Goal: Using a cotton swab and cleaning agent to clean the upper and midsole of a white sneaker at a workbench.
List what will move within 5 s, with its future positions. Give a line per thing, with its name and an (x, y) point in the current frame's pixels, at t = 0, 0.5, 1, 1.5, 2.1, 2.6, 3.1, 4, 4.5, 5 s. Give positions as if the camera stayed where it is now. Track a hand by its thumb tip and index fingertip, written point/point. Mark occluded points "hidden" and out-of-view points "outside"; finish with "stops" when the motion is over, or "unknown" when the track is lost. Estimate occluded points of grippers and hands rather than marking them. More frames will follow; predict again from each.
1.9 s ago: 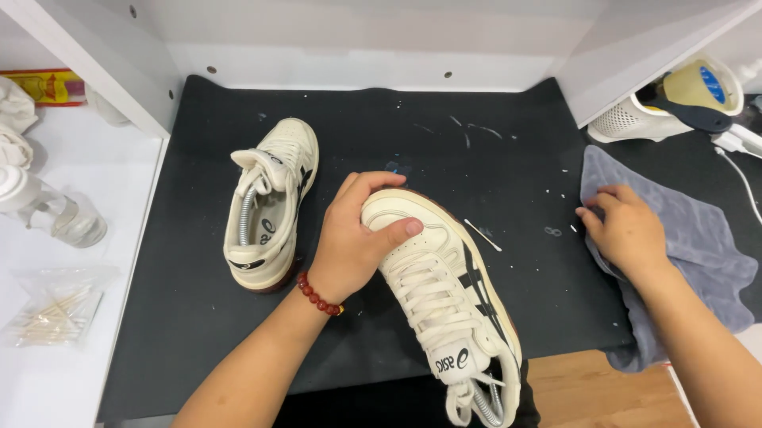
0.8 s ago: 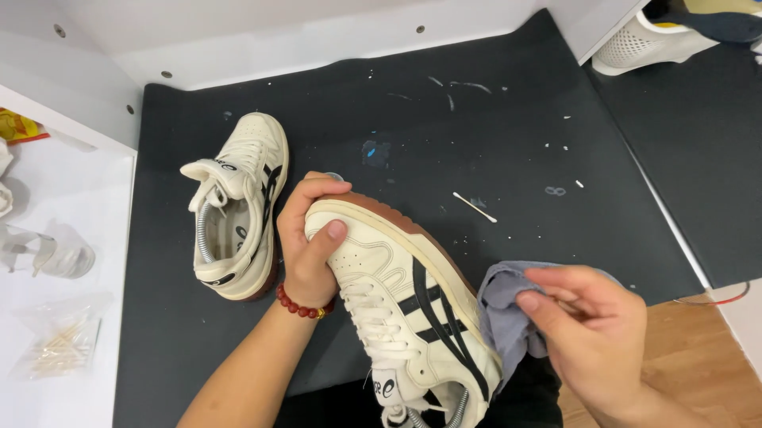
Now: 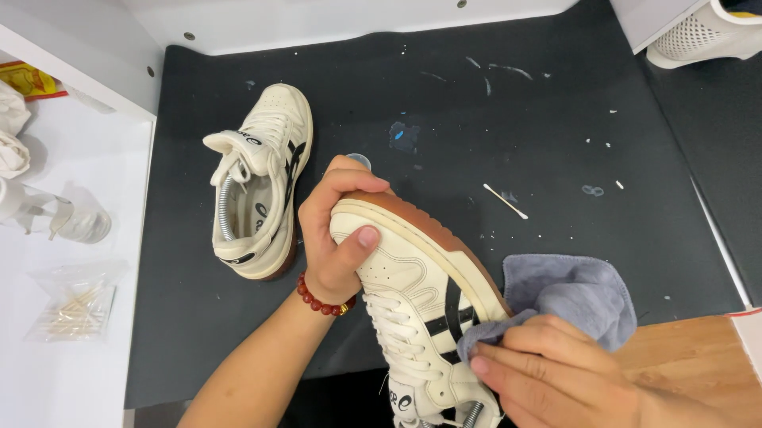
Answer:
gray cleaning cloth: (562, 303) (562, 310) (568, 311) (568, 305) (573, 301) (567, 296) (559, 299) (552, 291) (536, 279) (541, 277)
left hand: (375, 232)/(382, 188) (371, 222)/(380, 188) (365, 217)/(378, 183) (368, 211)/(378, 182) (370, 217)/(377, 184) (372, 213)/(376, 181) (371, 216)/(374, 182) (370, 215)/(370, 180) (367, 224)/(371, 183) (363, 223)/(371, 183)
right hand: (487, 368)/(483, 349) (488, 376)/(471, 343) (514, 411)/(513, 390) (513, 372)/(499, 340) (533, 362)/(529, 343) (525, 356)/(511, 330) (500, 372)/(484, 345) (446, 315)/(456, 297) (476, 352)/(446, 308) (512, 323)/(484, 293)

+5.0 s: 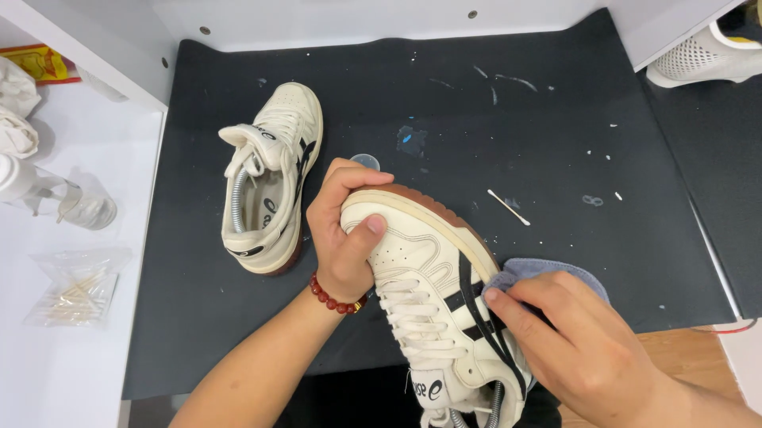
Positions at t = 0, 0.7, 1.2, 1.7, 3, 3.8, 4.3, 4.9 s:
white sneaker with black stripes: (441, 307) (444, 305) (448, 317) (449, 310) (534, 143) (529, 158) (521, 161) (511, 165)
gray cleaning cloth: (550, 277) (581, 285) (609, 329) hidden (729, 151) stops
left hand: (380, 219)/(387, 181) (380, 218)/(386, 181) (375, 221)/(385, 185) (378, 202)/(393, 177) (438, 232)/(399, 131) (435, 231)/(402, 136) (430, 229)/(396, 134) (432, 251)/(402, 137)
right hand: (520, 322)/(495, 290) (515, 339)/(503, 312) (656, 321)/(642, 299) unknown

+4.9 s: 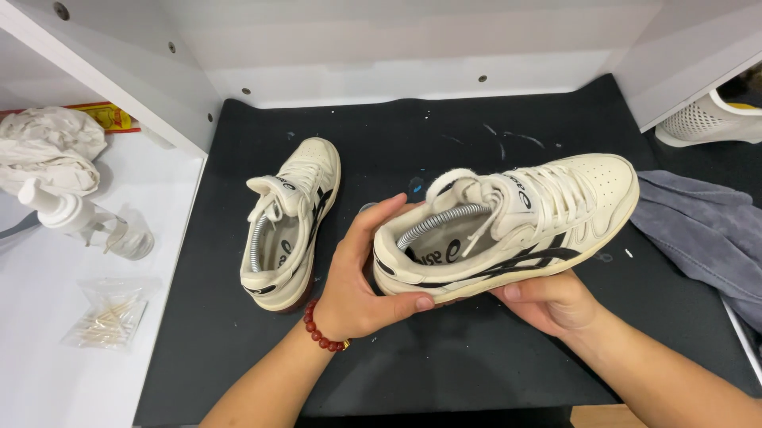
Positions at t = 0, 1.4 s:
white sneaker with black stripes: (506, 228) (490, 229)
left hand: (429, 306)/(404, 201) (408, 289)/(421, 211)
right hand: (510, 291)/(490, 235) (547, 239)/(487, 218)

